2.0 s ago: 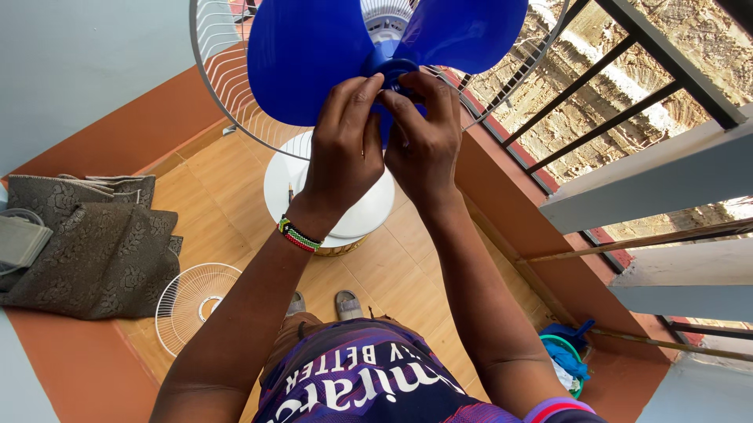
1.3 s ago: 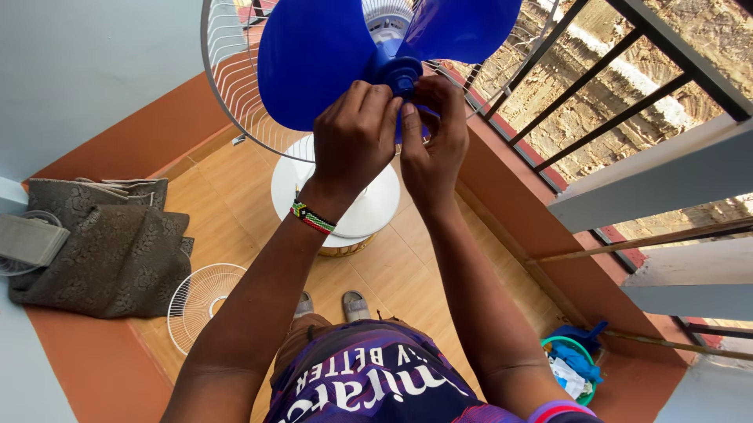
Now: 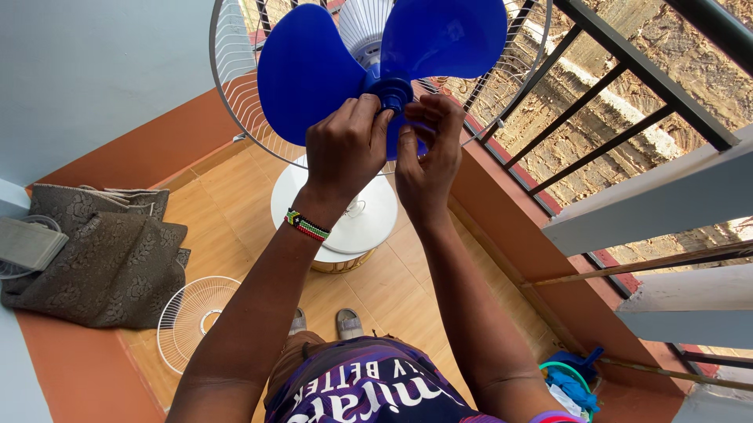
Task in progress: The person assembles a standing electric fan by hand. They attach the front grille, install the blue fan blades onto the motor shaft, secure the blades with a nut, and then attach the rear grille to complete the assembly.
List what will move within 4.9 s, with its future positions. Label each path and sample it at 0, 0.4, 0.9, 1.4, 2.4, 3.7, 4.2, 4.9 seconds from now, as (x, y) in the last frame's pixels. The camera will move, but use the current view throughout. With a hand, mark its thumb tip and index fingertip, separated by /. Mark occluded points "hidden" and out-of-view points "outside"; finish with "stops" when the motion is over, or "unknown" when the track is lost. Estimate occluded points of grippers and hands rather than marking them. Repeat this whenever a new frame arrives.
blue blade nut: (392, 102) (388, 98) (391, 99) (388, 93) (400, 92) (393, 100) (395, 96) (400, 88)
left hand: (389, 107)/(377, 113) (386, 111)/(372, 112) (387, 110)/(371, 121) (347, 116)/(353, 101) (354, 144)/(367, 89) (357, 117)/(376, 79) (356, 143)/(355, 78) (385, 87)/(404, 54)
right hand: (406, 126)/(422, 96) (400, 115)/(418, 82) (397, 117)/(417, 94) (376, 102)/(399, 95) (385, 100)/(410, 96) (390, 126)/(392, 106) (379, 94)/(404, 92) (378, 106)/(388, 101)

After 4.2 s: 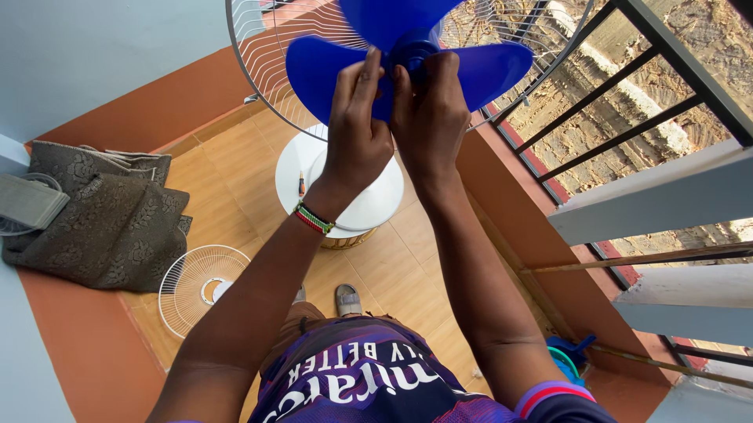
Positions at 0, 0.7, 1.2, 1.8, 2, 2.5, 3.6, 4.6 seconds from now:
blue three-blade fan propeller: (407, 47) (410, 41) (405, 44) (397, 55) (382, 69) stops
blue blade nut: (415, 65) (420, 58) (412, 65) (402, 71) (390, 73) hidden hidden hidden
white wire front grille: (209, 291) (209, 291) (209, 291) (209, 291) (209, 291) (209, 291) (168, 276) (48, 240)
round white AILYONS cap: (221, 291) (221, 291) (221, 291) (221, 291) (221, 291) (221, 291) (221, 291) (209, 219)
left hand: (370, 115)/(374, 43) (404, 56)/(427, 20) (410, 61)/(430, 27) (385, 69)/(411, 30) (329, 126)/(346, 65) (240, 292)/(245, 274) (228, 331)/(212, 309) (215, 294)/(206, 280)
right hand: (398, 63)/(424, 62) (395, 77)/(407, 72) (397, 88)/(396, 70) (398, 101)/(388, 76) (379, 135)/(386, 122) (264, 269)/(265, 259) (258, 283)/(258, 273) (212, 242)/(206, 185)

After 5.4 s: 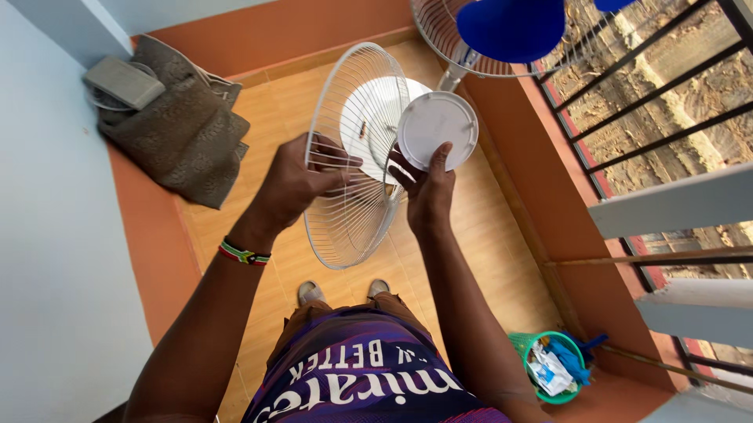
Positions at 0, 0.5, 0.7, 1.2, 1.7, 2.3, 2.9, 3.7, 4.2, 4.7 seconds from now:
white wire front grille: (358, 155) (381, 171) (384, 170) (391, 181) (398, 174) (401, 174) (413, 164) (448, 168) (431, 176) (409, 172)
round white AILYONS cap: (438, 132) (461, 138) (453, 146) (417, 185) (426, 190) (439, 179) (434, 172) (430, 172) (418, 177) (399, 171)
left hand: (345, 174)/(341, 157) (368, 191)/(362, 121) (349, 179)/(357, 110) (368, 176)/(378, 116) (378, 190)/(397, 130) (362, 176)/(386, 111) (385, 194)/(409, 114) (475, 274)/(513, 220) (435, 205)/(386, 160) (412, 202)/(373, 159)
right hand: (452, 139)/(418, 133) (468, 154)/(434, 145) (445, 159)/(438, 145) (417, 222)/(419, 164) (431, 201)/(427, 160) (425, 202)/(439, 155) (425, 199)/(437, 153) (466, 207)/(444, 192) (452, 193)/(429, 178) (421, 178)/(397, 171)

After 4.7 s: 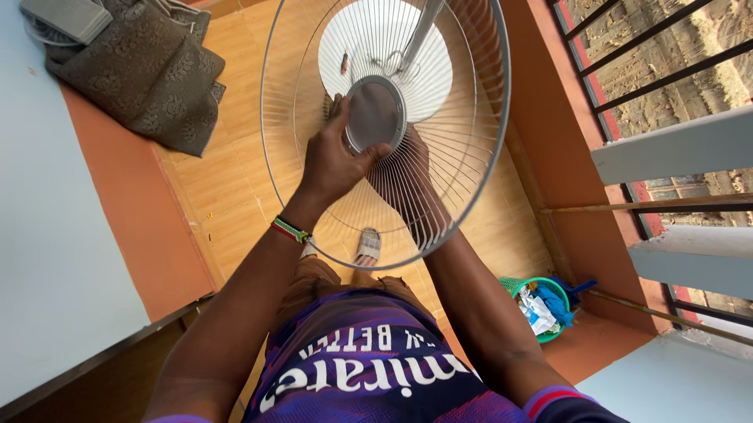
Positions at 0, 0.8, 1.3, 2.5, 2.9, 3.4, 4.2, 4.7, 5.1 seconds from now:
white wire front grille: (384, 118) (309, 116) (366, 92) (276, 6) (321, 19) outside outside outside outside
round white AILYONS cap: (375, 115) (335, 137) (357, 92) outside (332, 80) (570, 16) outside outside outside
left hand: (389, 152)/(346, 101) (323, 116)/(341, 112) (380, 161)/(368, 126) (267, 151)/(258, 122) (320, 144)/(313, 124) (468, 64)/(438, 40) (515, 13)/outside (513, 18)/(452, 3) (512, 25)/(461, 18)
right hand: (403, 123)/(376, 114) (347, 134)/(339, 109) (404, 128)/(364, 121) (418, 86)/(391, 104) (481, 92)/(458, 90) (623, 103)/(602, 83) (647, 39)/(628, 33) (633, 45)/(626, 42) (651, 40)/(702, 37)

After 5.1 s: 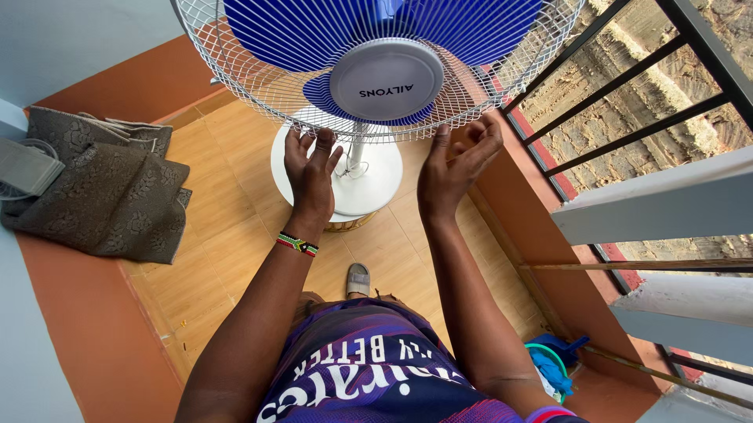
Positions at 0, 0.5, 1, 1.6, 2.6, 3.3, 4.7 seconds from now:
white wire front grille: (381, 59) (385, 69) (374, 66) (365, 66) (358, 73) (379, 80) (397, 86)
round white AILYONS cap: (386, 81) (398, 93) (380, 88) (360, 87) (347, 86) (380, 104) (416, 110)
left hand: (325, 129)/(305, 124) (366, 142)/(367, 144) (357, 132)/(377, 143) (347, 133)/(383, 144) (342, 133)/(395, 147) (327, 156)/(348, 165) (211, 65)/(238, 81)
right hand: (445, 120)/(486, 110) (453, 124)/(502, 100) (541, 91)/(513, 78) (530, 106)/(508, 96) (493, 109)/(483, 91) (448, 146)/(475, 137) (277, 110)/(268, 71)

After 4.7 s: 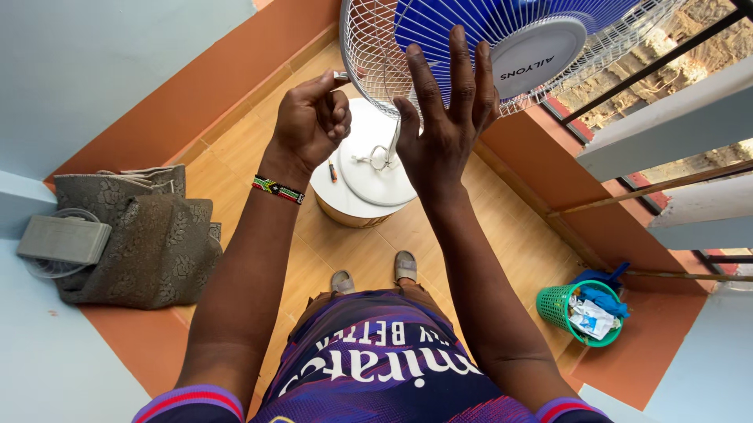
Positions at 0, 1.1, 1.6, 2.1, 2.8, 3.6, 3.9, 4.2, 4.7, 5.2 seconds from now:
white wire front grille: (512, 41) (493, 40) outside outside outside outside outside outside outside outside
round white AILYONS cap: (533, 58) (529, 51) (507, 55) (547, 22) (548, 17) outside (480, 21) (468, 21) (475, 5) outside
left hand: (323, 69)/(348, 78) (331, 72)/(345, 95) outside unknown
right hand: (396, 92)/(410, 52) (374, 95)/(410, 53) (422, 40)/outside outside outside outside outside outside outside outside

